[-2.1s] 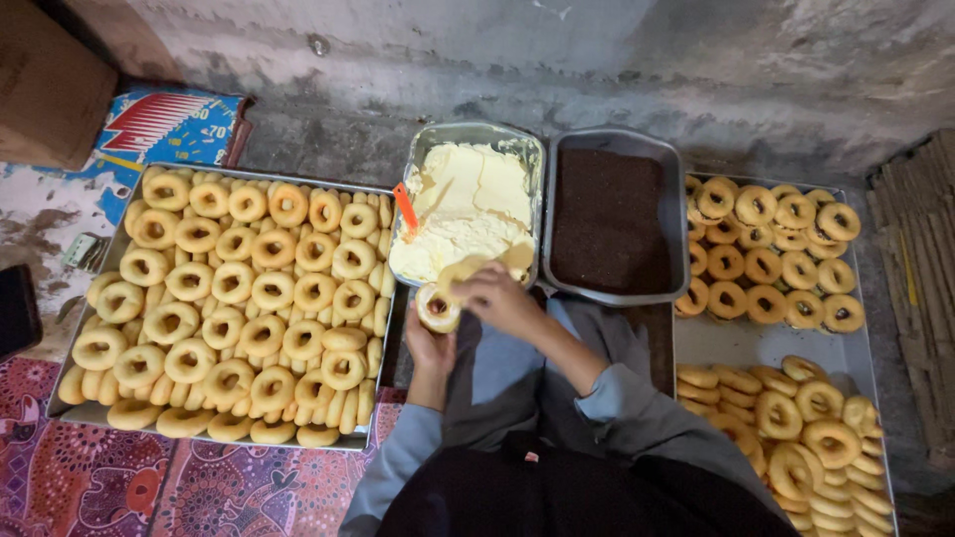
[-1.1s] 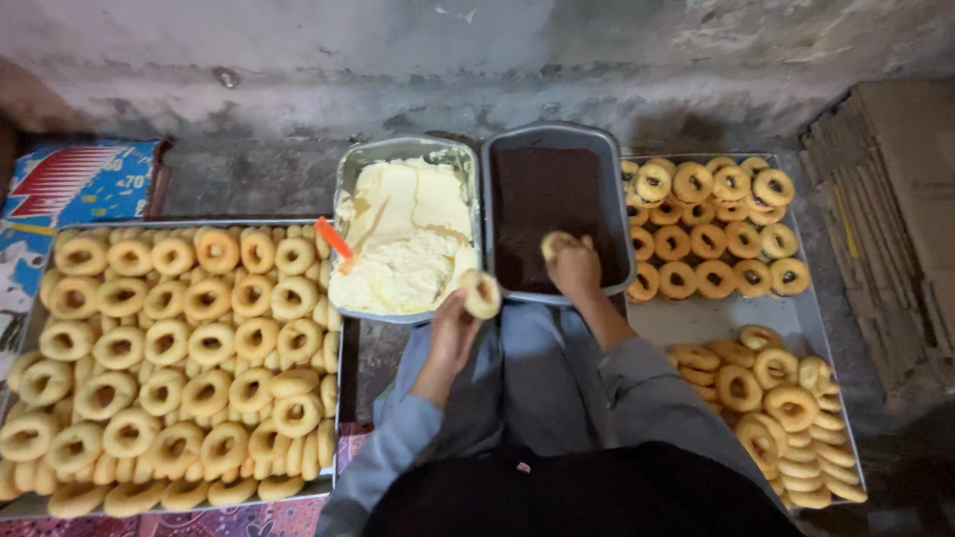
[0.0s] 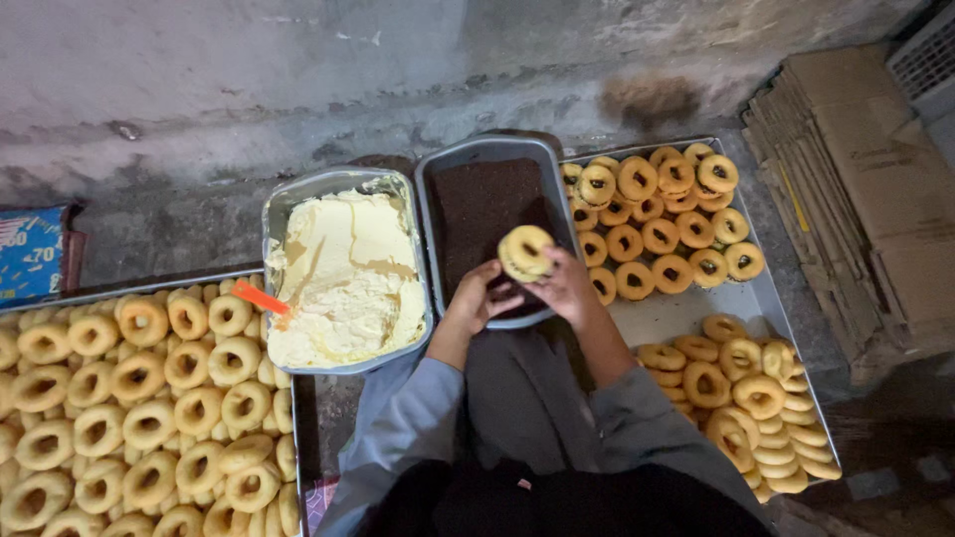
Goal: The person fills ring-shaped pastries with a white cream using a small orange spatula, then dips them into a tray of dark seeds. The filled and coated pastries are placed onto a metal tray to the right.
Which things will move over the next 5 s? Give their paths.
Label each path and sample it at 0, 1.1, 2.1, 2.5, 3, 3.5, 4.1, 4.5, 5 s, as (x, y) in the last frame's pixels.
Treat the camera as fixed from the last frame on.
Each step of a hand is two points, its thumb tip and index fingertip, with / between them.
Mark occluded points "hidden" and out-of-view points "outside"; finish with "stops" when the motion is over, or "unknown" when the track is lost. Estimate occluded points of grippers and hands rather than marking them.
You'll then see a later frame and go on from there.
golden ring pastry: (527, 249) (599, 223) stops
golden ring pastry: hidden hidden hidden (318, 399) (309, 338) (302, 359) (310, 367) (315, 351) (374, 319)
golden ring pastry: hidden hidden (389, 385) (325, 393) (314, 389) (313, 387) (324, 395) (330, 385) (378, 356)
left hand: (495, 268)/(504, 263) (421, 347)/(420, 333) (363, 370)/(373, 350) (287, 395)/(314, 370) (276, 393)/(302, 368) (281, 395)/(302, 369) (292, 387)/(311, 365) (301, 390)/(320, 368) (351, 359)/(371, 342)
right hand: (544, 246)/(538, 247) (627, 359)/(649, 345) (439, 411)/(398, 359) (327, 429)/(314, 394) (320, 363)/(302, 352) (322, 386)/(304, 376) (325, 391)/(309, 381) (330, 377)/(315, 366) (384, 341)/(371, 324)

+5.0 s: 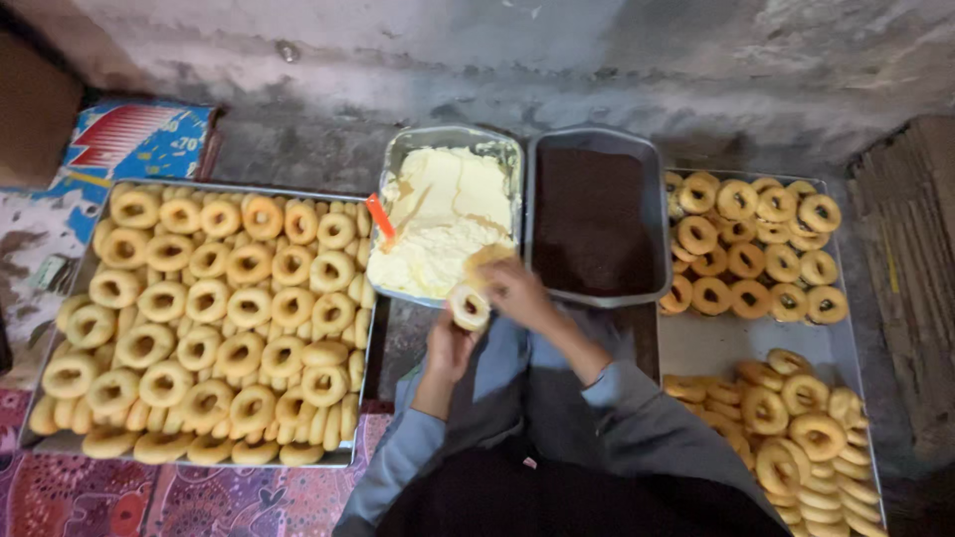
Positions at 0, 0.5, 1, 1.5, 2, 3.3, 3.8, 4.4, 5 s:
golden ring pastry: (488, 267) (626, 251) (588, 243) (665, 256) (767, 251) (742, 244) stops
golden ring pastry: (469, 307) (580, 265) (575, 257) (641, 263) hidden hidden hidden hidden hidden
golden ring pastry: hidden hidden hidden hidden hidden hidden (741, 352) (486, 309) (421, 295)
golden ring pastry: hidden hidden hidden hidden hidden hidden hidden (454, 328) (415, 325)
left hand: (445, 303)/(465, 293) (576, 272)/(573, 266) (561, 258)/(575, 253) (611, 261)/(608, 254) (560, 281)/(545, 258) (524, 304)/(515, 284) (538, 313)/(538, 302) (425, 310)/(458, 305) (381, 318)/(413, 304)
right hand: (489, 290)/(482, 271) (637, 252)/(637, 240) (592, 262)/(593, 245) (673, 260)/(664, 251) (766, 251)/(801, 253) (765, 369)/(779, 361) (737, 342)/(766, 324) (491, 322)/(489, 302) (433, 315)/(422, 301)

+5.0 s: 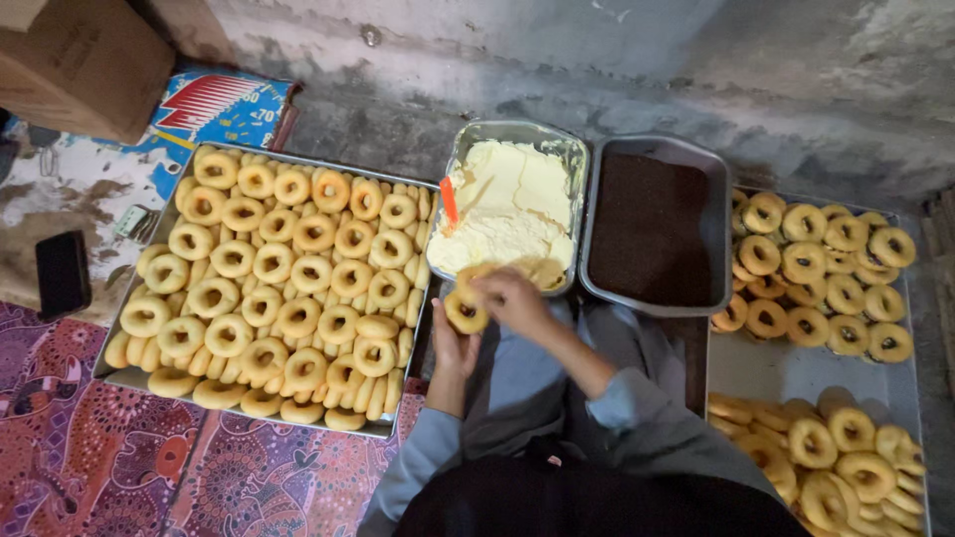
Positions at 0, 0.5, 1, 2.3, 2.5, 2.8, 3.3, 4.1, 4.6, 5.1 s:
golden ring pastry: (477, 280) (483, 292) (484, 292) (518, 290) (518, 292) (562, 287) (677, 273) (649, 253) (767, 362) (729, 359)
golden ring pastry: (466, 310) (468, 312) (471, 313) (486, 307) (503, 313) (535, 305) (637, 269) (644, 269) hidden hidden
left hand: (433, 300)/(465, 289) (444, 303)/(469, 292) (445, 306)/(470, 292) (466, 307)/(484, 292) (483, 306)/(499, 292) (519, 303)/(532, 292) (640, 278)/(631, 271) (625, 258)/(639, 256) (610, 271)/(603, 255) (589, 288)/(588, 275)
right hand: (486, 301)/(478, 286) (489, 315)/(483, 297) (490, 314)/(481, 301) (514, 316)/(507, 300) (519, 316)/(516, 301) (570, 304)/(567, 293) (694, 276)/(694, 266) (672, 256)/(692, 240) (778, 356)/(774, 355) (735, 351)/(735, 362)

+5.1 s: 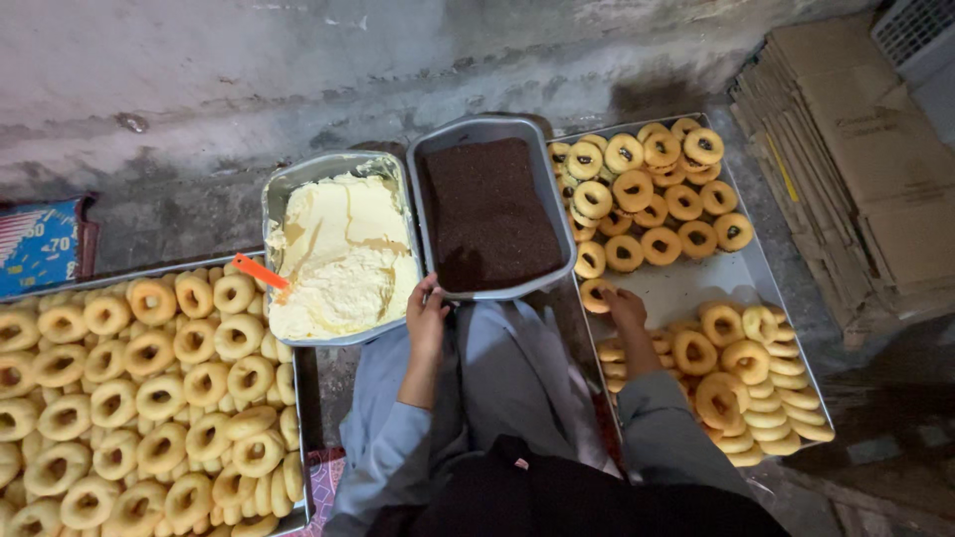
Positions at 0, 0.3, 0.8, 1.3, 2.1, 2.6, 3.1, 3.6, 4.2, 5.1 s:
golden ring pastry: hidden hidden (652, 326) (458, 315) (315, 334) (315, 351) (315, 351) (324, 310) (347, 325) (500, 250)
golden ring pastry: hidden hidden hidden (419, 356) (327, 361) (326, 364) (326, 363) (339, 353) (336, 357) (470, 272)
left hand: (436, 290)/(434, 277) (424, 308)/(422, 292) (421, 318)/(427, 309) (388, 342)/(421, 327) (295, 367)/(322, 340) (297, 366)/(321, 338) (301, 363)/(320, 338) (309, 363)/(326, 341) (305, 366)/(324, 343) (466, 271)/(468, 273)
right hand: (598, 286)/(607, 294) (656, 299)/(685, 293) (646, 318)/(663, 304) (453, 326)/(451, 302) (327, 351)/(310, 344) (331, 357)/(318, 349) (333, 364)/(319, 356) (327, 328)/(316, 319) (348, 351)/(336, 339) (506, 248)/(502, 237)

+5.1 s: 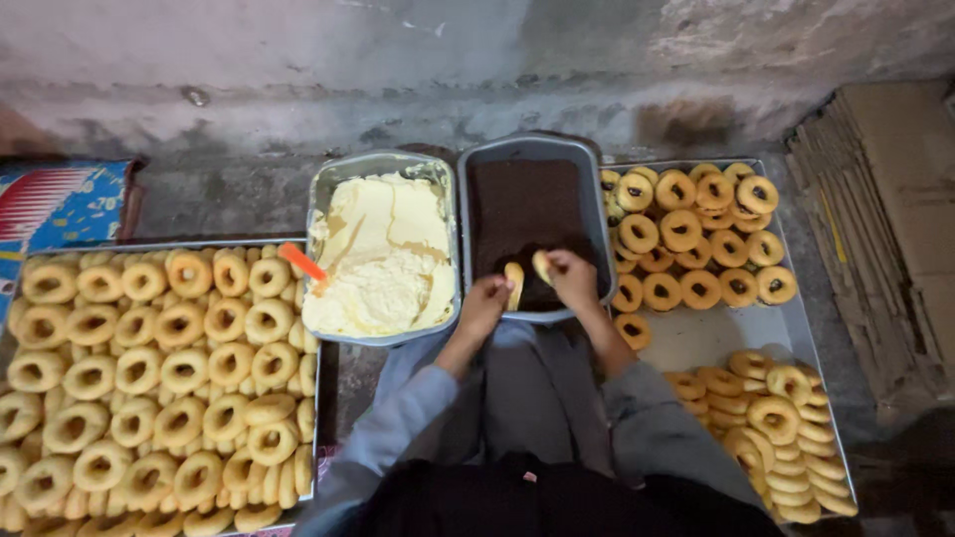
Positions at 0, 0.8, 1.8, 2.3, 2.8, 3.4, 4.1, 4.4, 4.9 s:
golden ring pastry: (545, 267) (523, 250) (590, 254) (538, 234) (648, 286) (670, 323) stops
golden ring pastry: (513, 285) (510, 264) (527, 216) (527, 244) hidden hidden hidden hidden hidden
golden ring pastry: hidden hidden hidden hidden hidden hidden hidden (647, 366) (515, 378)
left hand: (510, 284)/(511, 286) (495, 265)/(509, 258) (523, 220)/(522, 214) (513, 241)/(529, 234) (524, 260)/(526, 250) (457, 298)/(464, 289) (424, 335)/(433, 322) (423, 368)/(435, 355) (468, 402)/(479, 371)
right hand: (552, 265)/(548, 254) (524, 265)/(525, 250) (592, 267)/(597, 250) (544, 248)/(544, 230) (662, 287)/(647, 287) (686, 314)/(677, 319) (643, 380)/(660, 368) (649, 366)/(662, 349) (517, 408)/(519, 389)

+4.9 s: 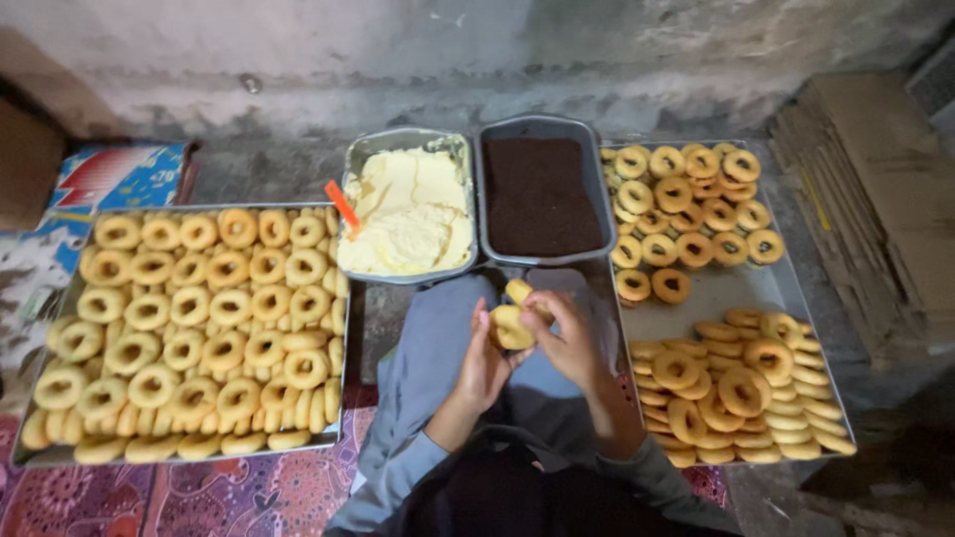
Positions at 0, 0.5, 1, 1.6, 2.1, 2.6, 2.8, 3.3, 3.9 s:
golden ring pastry: (524, 295) (442, 311) (405, 238) (397, 263) (398, 268) (412, 258) (419, 258) (408, 266) (546, 229)
golden ring pastry: (510, 327) (433, 327) (389, 298) (389, 295) (396, 296) (405, 293) (405, 291) (415, 293) (514, 235)
left hand: (482, 319)/(492, 301) (412, 312)/(426, 296) (358, 298)/(381, 284) (368, 296)/(384, 279) (381, 297)/(389, 282) (386, 296)/(396, 281) (386, 298)/(397, 282) (398, 292)/(410, 277) (511, 239)/(510, 242)
right hand: (526, 322)/(527, 306) (446, 327)/(448, 307) (404, 255)/(393, 243) (400, 283)/(391, 267) (400, 287)/(392, 273) (411, 279)/(404, 262) (421, 279)/(411, 263) (422, 294)/(408, 278) (551, 232)/(547, 223)

